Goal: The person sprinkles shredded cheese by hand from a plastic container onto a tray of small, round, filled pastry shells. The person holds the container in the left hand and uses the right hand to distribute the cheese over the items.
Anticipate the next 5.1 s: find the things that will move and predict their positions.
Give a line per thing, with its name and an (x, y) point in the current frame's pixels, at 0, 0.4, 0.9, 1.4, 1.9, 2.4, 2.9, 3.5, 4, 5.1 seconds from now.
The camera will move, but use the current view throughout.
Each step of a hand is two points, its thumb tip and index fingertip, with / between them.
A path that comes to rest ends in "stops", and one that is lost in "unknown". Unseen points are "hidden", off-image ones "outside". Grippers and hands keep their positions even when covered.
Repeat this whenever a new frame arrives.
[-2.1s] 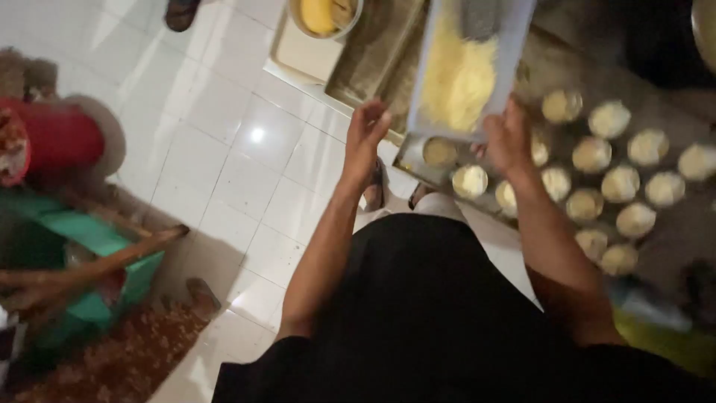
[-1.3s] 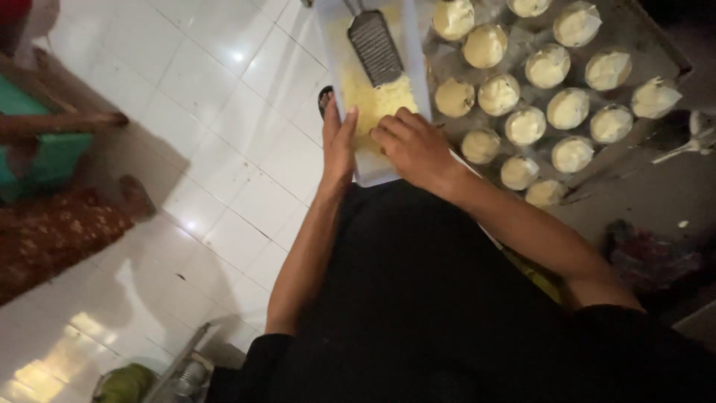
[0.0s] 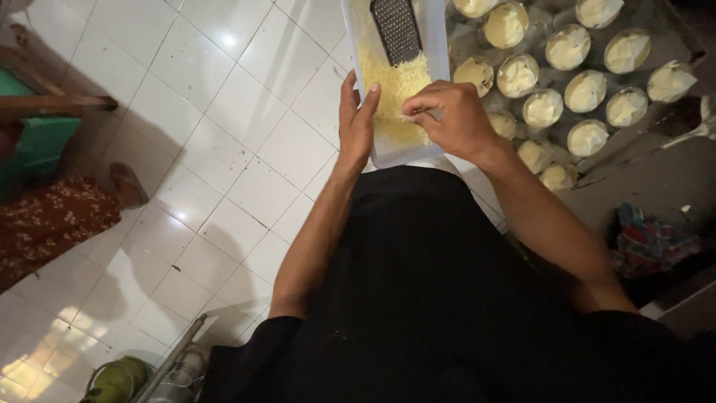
plastic container with shredded cheese and grater: (398, 62) (399, 59) (378, 64) (374, 67) (376, 69) (376, 73) (373, 72) (374, 77) (364, 84) (445, 161)
left hand: (374, 86)/(355, 69) (375, 84)/(352, 70) (357, 89)/(345, 73) (354, 92)/(332, 79) (355, 94)/(336, 80) (355, 97)/(335, 83) (354, 99)/(331, 88) (353, 105)/(331, 92) (342, 110)/(324, 95) (438, 194)/(409, 174)
right hand: (406, 114)/(401, 107) (440, 94)/(440, 90) (480, 76)/(477, 70) (481, 75)/(479, 67) (479, 75)/(478, 68) (479, 77)/(476, 70) (479, 74)/(478, 66) (478, 80)/(483, 62) (475, 82)/(480, 67) (498, 170)/(492, 163)

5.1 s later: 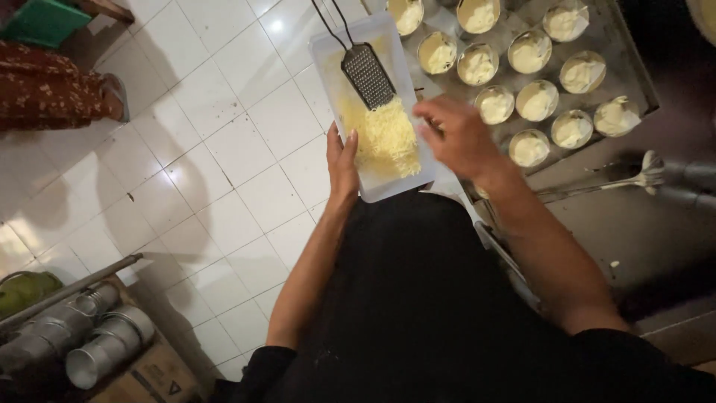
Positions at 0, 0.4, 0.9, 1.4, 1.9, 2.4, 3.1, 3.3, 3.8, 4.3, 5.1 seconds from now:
plastic container with shredded cheese and grater: (374, 105) (373, 113) (356, 105) (365, 93) (347, 97) (359, 69) (375, 61) (373, 61) (356, 59) (318, 64) (314, 69)
left hand: (354, 129)/(340, 114) (356, 137)/(340, 123) (342, 132)/(327, 118) (344, 122)/(326, 108) (329, 125)/(313, 113) (342, 92)/(324, 82) (352, 84)/(343, 74) (352, 86)/(343, 72) (336, 85)/(326, 77) (302, 89)/(299, 83) (297, 92)/(294, 89)
right hand: (419, 128)/(411, 114) (390, 154)/(381, 150) (375, 142)/(367, 141) (375, 137)/(367, 133) (366, 139)/(356, 141) (377, 96)/(367, 81) (393, 69)/(391, 61) (374, 92)/(367, 84) (370, 73)/(364, 66) (408, 12)/(405, 8) (408, 13)/(403, 7)

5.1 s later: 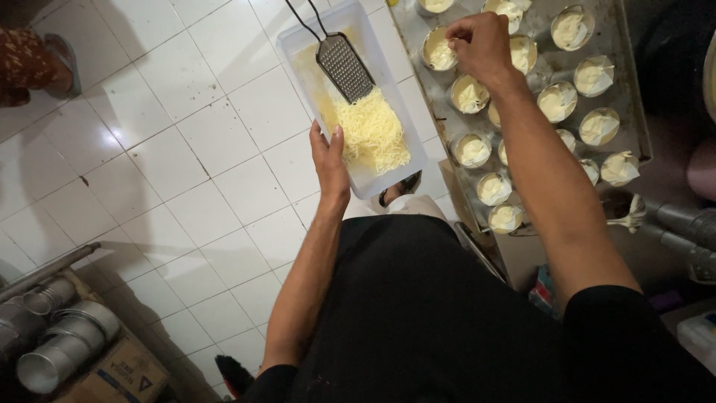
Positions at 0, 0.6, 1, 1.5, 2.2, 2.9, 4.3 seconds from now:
plastic container with shredded cheese and grater: (352, 100) (356, 97) (366, 91) (385, 92) outside outside outside
left hand: (337, 127)/(324, 115) (339, 126)/(324, 112) (344, 120)/(322, 108) (367, 118)/(343, 101) (349, 12)/outside (343, 23)/(327, 5) (323, 16)/(311, 10)
right hand: (447, 42)/(443, 36) (444, 43)/(444, 39) (450, 47)/(451, 34) (398, 134)/(397, 138) (389, 19)/(381, 1) (370, 29)/(368, 21) outside

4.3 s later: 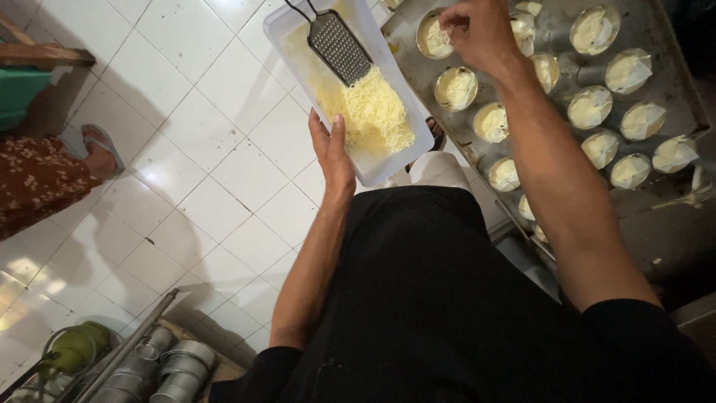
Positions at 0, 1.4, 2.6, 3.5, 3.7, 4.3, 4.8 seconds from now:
plastic container with shredded cheese and grater: (349, 85) (351, 82) (368, 84) (416, 71) (400, 78) (396, 79) (394, 79)
left hand: (338, 117)/(322, 101) (339, 114)/(321, 97) (357, 115)/(335, 96) (405, 105)/(380, 84) (390, 113)/(367, 94) (386, 113)/(367, 95) (384, 113)/(360, 96)
right hand: (453, 26)/(439, 25) (458, 26)/(451, 18) (391, 123)/(383, 128) (547, 36)/(566, 25) (541, 19)/(553, 6) (522, 26)/(527, 20) (522, 24)/(527, 22)

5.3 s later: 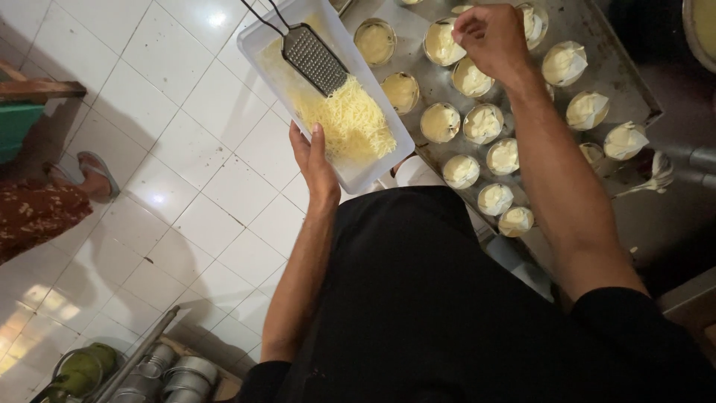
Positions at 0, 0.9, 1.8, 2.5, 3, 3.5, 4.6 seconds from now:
plastic container with shredded cheese and grater: (327, 93) (354, 80) (365, 73) (356, 86) (356, 88) (354, 88) (341, 79)
left hand: (316, 127)/(304, 111) (343, 111)/(318, 93) (351, 108)/(327, 91) (344, 123)/(326, 104) (345, 126)/(325, 106) (344, 124)/(323, 106) (332, 112)/(306, 95)
right hand: (452, 35)/(453, 30) (377, 130)/(363, 109) (483, 69)/(497, 60) (484, 73)/(488, 65) (486, 71)/(487, 64) (484, 73)/(489, 65) (380, 114)/(367, 114)

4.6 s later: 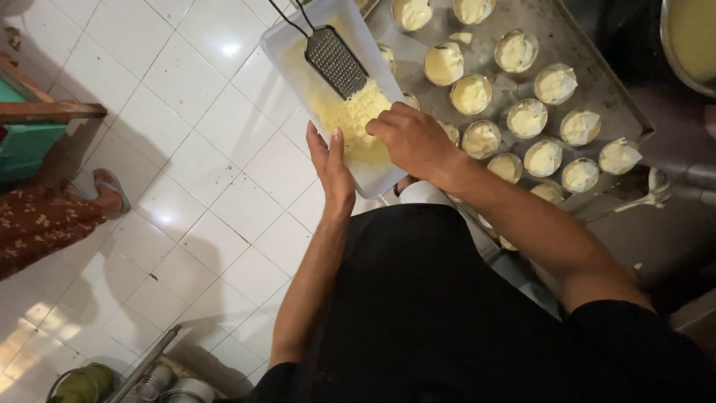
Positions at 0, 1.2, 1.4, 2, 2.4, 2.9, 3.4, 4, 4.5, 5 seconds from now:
plastic container with shredded cheese and grater: (347, 97) (305, 78) (303, 78) (309, 78) (311, 80) (330, 78) (364, 98) (379, 109) (368, 108) (344, 114)
left hand: (337, 127)/(314, 112) (292, 108)/(279, 102) (291, 107)/(279, 102) (295, 108)/(284, 101) (299, 109)/(286, 102) (324, 107)/(302, 97) (354, 128)/(327, 115) (370, 136)/(342, 125) (357, 141)/(333, 128) (334, 145)/(313, 134)
right hand: (382, 130)/(371, 129) (419, 1)/outside (418, 3)/outside (419, 2)/outside (424, 3)/outside (364, 122)/(349, 97) (391, 136)/(379, 132) (401, 148)/(399, 148) (443, 80)/(444, 83) (449, 62)/(450, 58)

